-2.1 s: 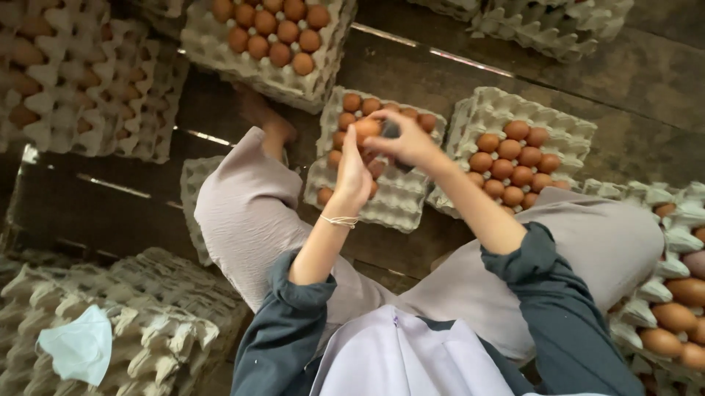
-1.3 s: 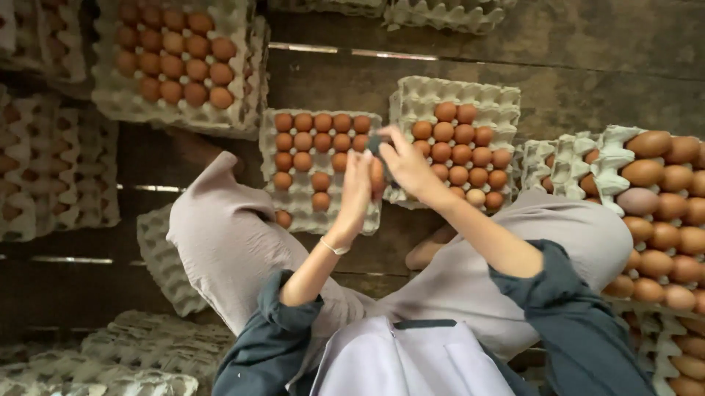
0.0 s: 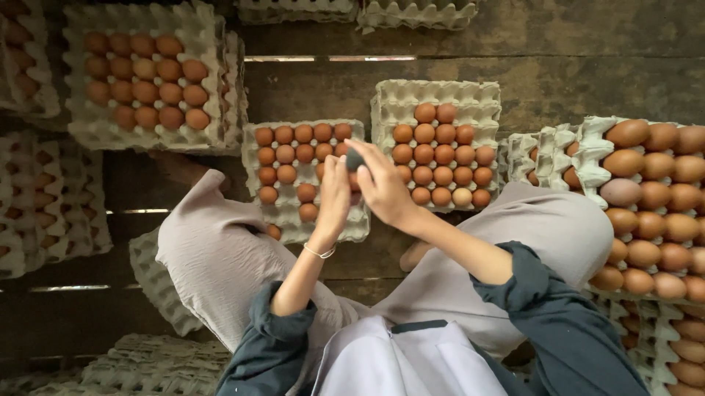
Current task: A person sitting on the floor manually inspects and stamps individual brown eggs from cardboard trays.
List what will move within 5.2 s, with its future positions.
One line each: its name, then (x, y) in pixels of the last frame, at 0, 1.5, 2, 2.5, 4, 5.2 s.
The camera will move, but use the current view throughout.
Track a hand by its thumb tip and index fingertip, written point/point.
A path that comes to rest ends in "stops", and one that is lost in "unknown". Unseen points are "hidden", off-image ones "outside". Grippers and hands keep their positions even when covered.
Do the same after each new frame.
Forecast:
brown egg: (352, 178) (361, 182) (341, 168) (352, 174) (357, 177) (342, 163)
dark gray scrubbing pad: (355, 158) (359, 160) (350, 181) (359, 157) (364, 153) (354, 190)
left hand: (344, 155)/(351, 168) (353, 157)/(367, 169) (334, 149)/(340, 162) (346, 153)/(348, 159) (350, 152)/(354, 168) (326, 142)/(340, 140)
right hand: (362, 166)/(344, 140) (363, 168)/(350, 143) (350, 187)/(343, 156) (361, 168)/(355, 140) (362, 161)/(354, 137) (345, 208)/(334, 178)

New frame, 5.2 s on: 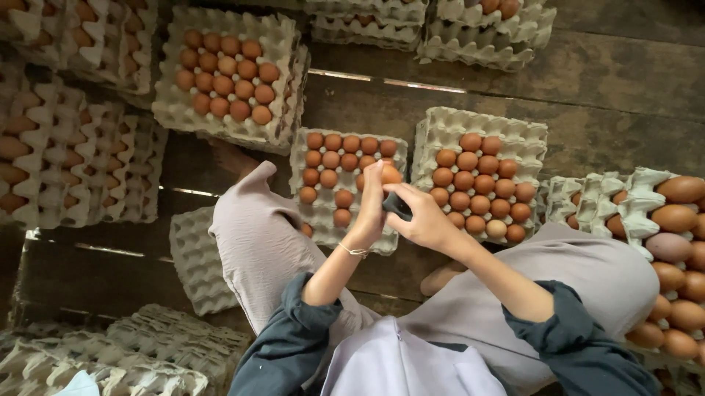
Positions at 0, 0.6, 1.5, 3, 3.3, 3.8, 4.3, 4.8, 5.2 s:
brown egg: (388, 176) (387, 180) (410, 193) (397, 190) (383, 180) (392, 179) (399, 189) (487, 119) (512, 148)
dark gray scrubbing pad: (395, 204) (404, 219) (421, 178) (410, 174) (398, 188) (422, 170) (422, 191) (505, 142) (517, 151)
left hand: (378, 154)/(389, 155) (378, 165)/(391, 164) (412, 178)/(409, 183) (395, 176)/(396, 179) (375, 160)/(378, 172) (380, 156)/(385, 169) (382, 162)/(395, 167) (373, 169)/(383, 171) (373, 169)/(379, 170)
right hand: (384, 219)/(378, 189) (390, 224)/(377, 196) (408, 171)/(404, 160) (403, 177)/(398, 159) (389, 196)/(389, 165) (412, 172)/(406, 155) (394, 210)/(390, 172) (471, 129)/(488, 108) (501, 153)/(520, 142)

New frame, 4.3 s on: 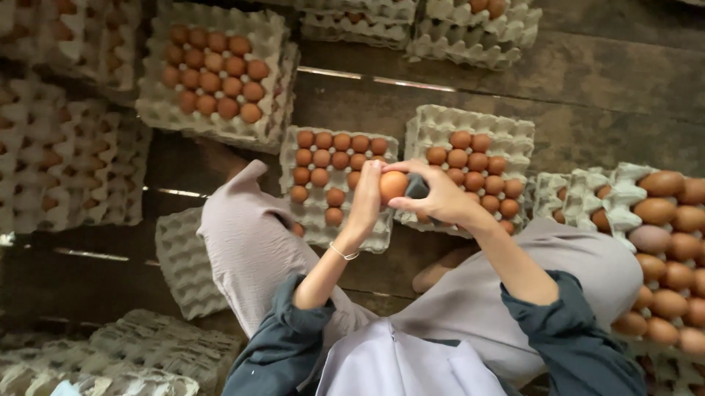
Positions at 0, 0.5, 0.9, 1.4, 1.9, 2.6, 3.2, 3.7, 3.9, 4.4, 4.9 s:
brown egg: (393, 186) (478, 115) (502, 144) (494, 145) (490, 147) (490, 147) (487, 147) (504, 143) (504, 143) (504, 143) (506, 138)
dark gray scrubbing pad: (418, 188) (497, 138) (507, 147) (499, 150) (510, 168) (495, 168) (496, 159) (518, 145) (535, 130) (523, 148) (501, 143)
left hand: (375, 159)/(388, 165) (367, 167)/(376, 168) (367, 166)/(373, 167) (367, 168)/(371, 169) (368, 170)/(371, 169) (365, 169)/(369, 169) (371, 174)/(375, 175) (380, 172)/(385, 172) (384, 175)/(388, 174) (401, 172)/(399, 170) (441, 163)/(434, 146)
right hand: (390, 208)/(385, 170) (463, 125)/(480, 104) (491, 148)/(509, 137) (488, 149)/(502, 138) (540, 151)/(537, 157) (516, 146)/(510, 148) (490, 142)/(495, 143) (526, 120)/(522, 119) (527, 106)/(525, 103) (514, 137)/(516, 131) (490, 149)/(500, 135)

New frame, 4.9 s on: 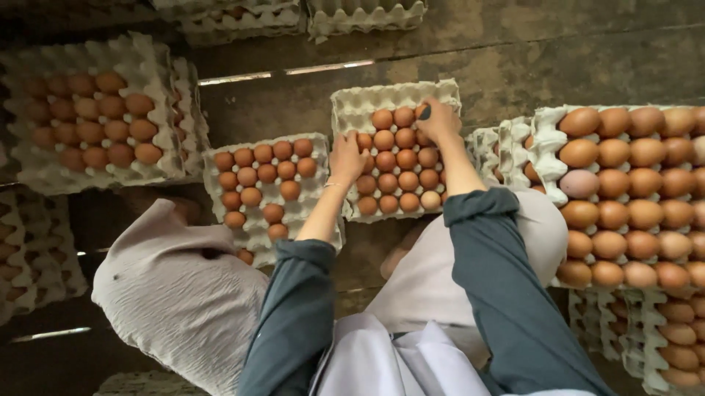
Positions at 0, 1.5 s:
dark gray scrubbing pad: (425, 113) (365, 136)
brown egg: (363, 141) (357, 115)
left hand: (368, 152)/(356, 135) (369, 120)/(354, 111)
right hand: (416, 123)/(423, 104) (366, 147)/(365, 136)

